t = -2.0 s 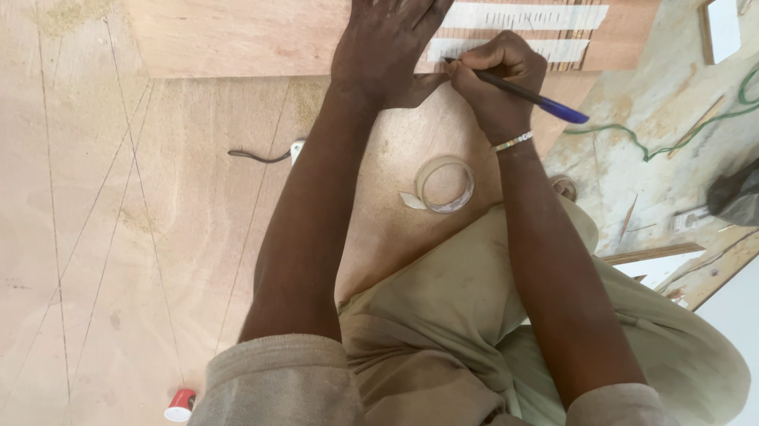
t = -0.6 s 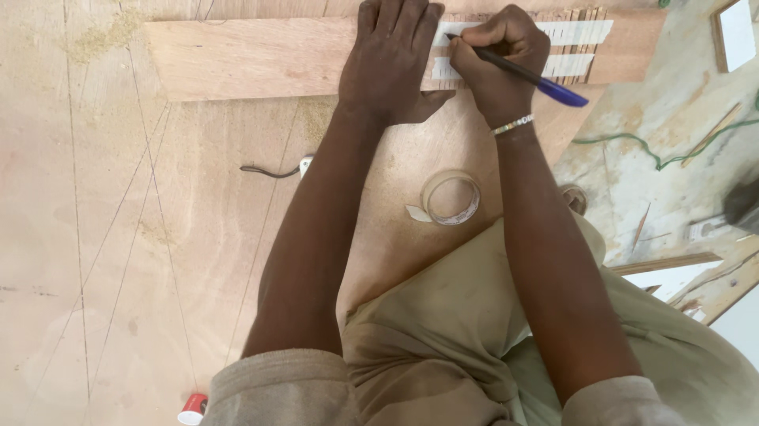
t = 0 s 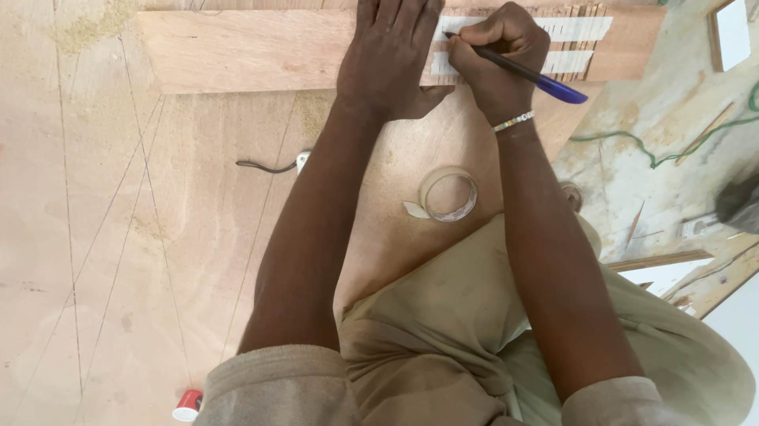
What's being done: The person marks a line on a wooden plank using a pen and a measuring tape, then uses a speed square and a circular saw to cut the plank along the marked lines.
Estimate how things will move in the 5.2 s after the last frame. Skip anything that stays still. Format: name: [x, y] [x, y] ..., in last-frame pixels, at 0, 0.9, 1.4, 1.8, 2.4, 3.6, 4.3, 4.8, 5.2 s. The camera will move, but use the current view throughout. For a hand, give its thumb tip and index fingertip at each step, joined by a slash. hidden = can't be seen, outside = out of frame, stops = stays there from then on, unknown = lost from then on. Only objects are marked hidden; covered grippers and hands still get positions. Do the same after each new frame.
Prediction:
black pen with blue cap: [516, 69] [518, 69] [535, 74] [525, 69] [536, 74] [534, 74] [542, 77] [535, 75] [551, 75]
right hand: [459, 36]/[473, 44] [464, 36]/[479, 42] [476, 35]/[492, 43] [469, 34]/[484, 42] [480, 41]/[492, 50] [478, 40]/[494, 48] [480, 43]/[495, 51] [483, 37]/[500, 45] [490, 41]/[504, 49]

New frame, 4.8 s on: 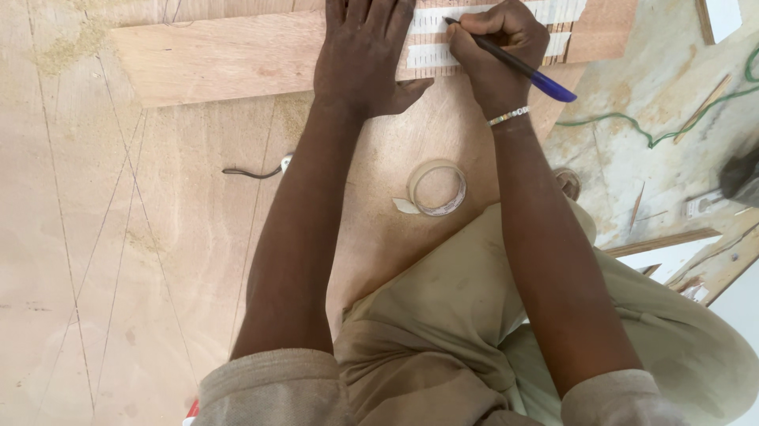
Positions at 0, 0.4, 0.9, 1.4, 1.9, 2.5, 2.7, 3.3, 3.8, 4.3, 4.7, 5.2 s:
black pen with blue cap: [511, 59] [529, 57] [524, 57] [524, 59] [528, 59] [540, 59] [535, 58] [538, 59] [636, 153] [525, 180] [535, 177] [527, 152]
roll of masking tape: [436, 187] [436, 187] [436, 187] [436, 187] [436, 187] [436, 187] [436, 187] [436, 187] [436, 187] [439, 155] [362, 153] [355, 154]
white tape measure: [286, 163] [286, 163] [286, 163] [286, 163] [286, 163] [286, 163] [286, 163] [286, 163] [292, 165] [298, 167] [303, 168] [288, 189]
wooden plank with tape strips: [375, 46] [376, 45] [377, 46] [377, 46] [377, 46] [376, 45] [378, 44] [378, 42] [388, 66] [411, 14] stops
left hand: [426, 80]/outside [422, 81]/outside [426, 82]/outside [423, 78]/outside [422, 78]/outside [422, 77]/outside [424, 76]/outside [421, 73]/outside [416, 92]/[399, 19] [375, 173]/[341, 123] [310, 167]/[277, 125] [377, 170]/[387, 147]
right hand: [456, 25]/[472, 32] [462, 28]/[477, 35] [462, 27]/[477, 32] [464, 24]/[477, 29] [469, 25]/[485, 29] [469, 26]/[486, 32] [472, 22]/[489, 29] [474, 22]/[491, 30] [511, 90]/[525, 97] [461, 135]/[478, 121] [457, 134]/[453, 133] [460, 125]/[456, 111]

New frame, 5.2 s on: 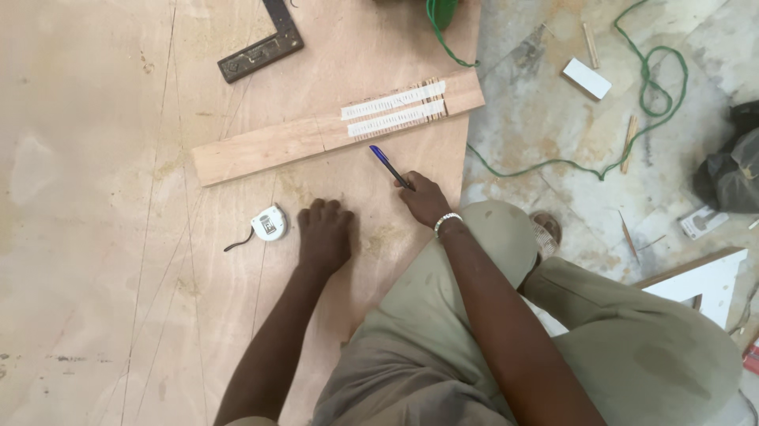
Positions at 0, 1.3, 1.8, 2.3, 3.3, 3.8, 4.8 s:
black pen with blue cap: [391, 168] [376, 209] stops
roll of masking tape: [325, 215] [311, 224] stops
dark metal try square: [277, 41] [379, 85] [409, 108] [408, 114] [407, 118] [410, 121] [377, 102]
wooden plank with tape strips: [340, 128] [340, 128] [340, 128] [346, 138] [344, 137] [346, 138] [321, 143]
left hand: [346, 230]/[350, 212] [367, 146]/[362, 121] [396, 163]/[391, 129] [376, 183]/[404, 115] [372, 184]/[403, 117] [374, 187]/[407, 118] [357, 183]/[380, 119]
right hand: [401, 193]/[399, 187] [400, 172]/[403, 168] [423, 145]/[413, 149] [420, 147]/[413, 153] [417, 147]/[410, 150] [421, 148]/[412, 153] [496, 38]/[472, 55]

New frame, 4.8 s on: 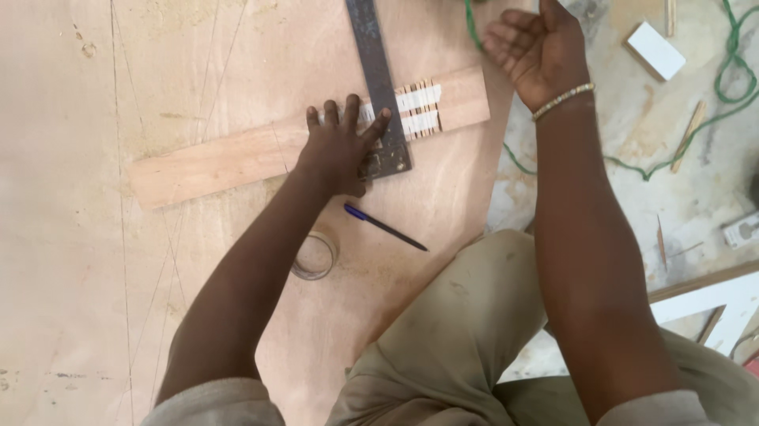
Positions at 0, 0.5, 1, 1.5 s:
dark metal try square: [383, 101] [386, 100] [391, 96] [397, 119]
green circular saw: hidden outside [496, 6] [457, 188]
wooden plank with tape strips: [313, 142] [313, 136] [307, 135] [293, 144]
left hand: [360, 190]/[386, 111] [362, 191]/[391, 114] [363, 181]/[395, 107] [368, 184]/[397, 99]
right hand: outside/[513, 19] outside outside [516, 216]/[513, 178]

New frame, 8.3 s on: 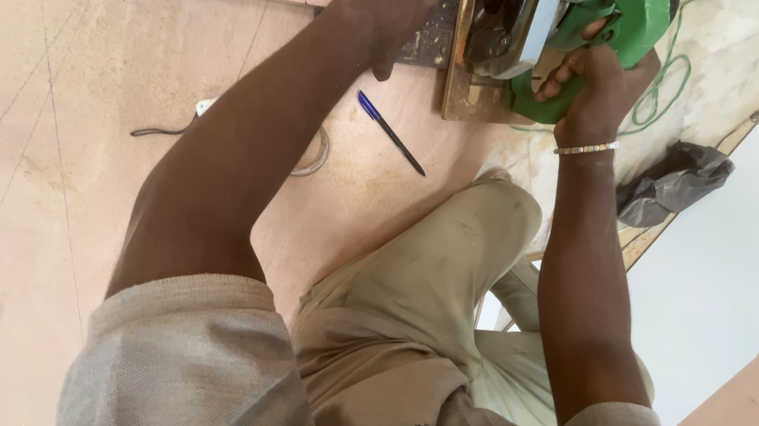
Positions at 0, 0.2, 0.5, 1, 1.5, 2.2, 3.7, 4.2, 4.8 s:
dark metal try square: hidden [429, 39] [438, 23] [429, 18] [429, 31] [428, 26] hidden [428, 26] [431, 28]
green circular saw: [551, 41] [556, 29] [631, 34] [572, 93] [550, 86] [541, 78] [536, 73] [541, 60] [553, 41]
right hand: [590, 49]/[591, 31] [595, 30]/[595, 12] [687, 20]/[690, 16] [603, 127]/[602, 94] [567, 126]/[565, 95] [559, 123]/[562, 95] [561, 116]/[565, 91] [567, 98]/[571, 76] [577, 71]/[582, 49]

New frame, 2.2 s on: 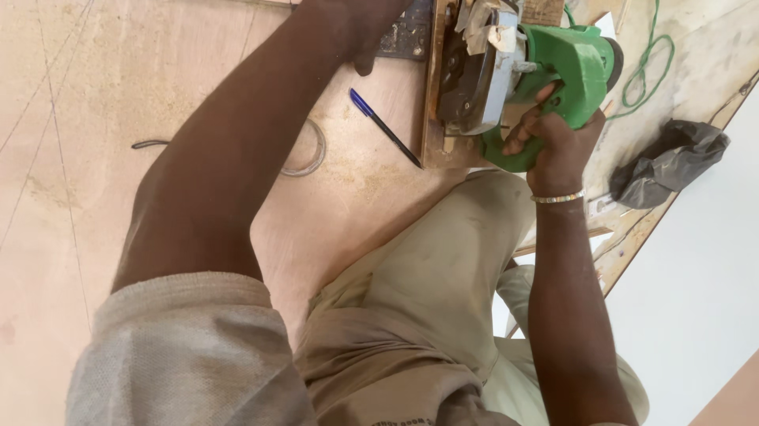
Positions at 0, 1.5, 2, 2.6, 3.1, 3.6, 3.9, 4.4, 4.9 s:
dark metal try square: [408, 35] hidden [409, 36] [411, 37] [410, 36] outside outside outside outside
green circular saw: [518, 77] [514, 73] [518, 60] [527, 42] [527, 29] outside [611, 42] outside outside
wooden plank with tape strips: [275, 2] hidden hidden [285, 3] outside outside outside outside outside
right hand: [540, 119]/[541, 92] [542, 112]/[544, 88] [546, 95]/[548, 74] [552, 68]/[555, 46] [555, 46]/[558, 26] outside [639, 63]/[649, 26] [672, 36]/[665, 12] outside

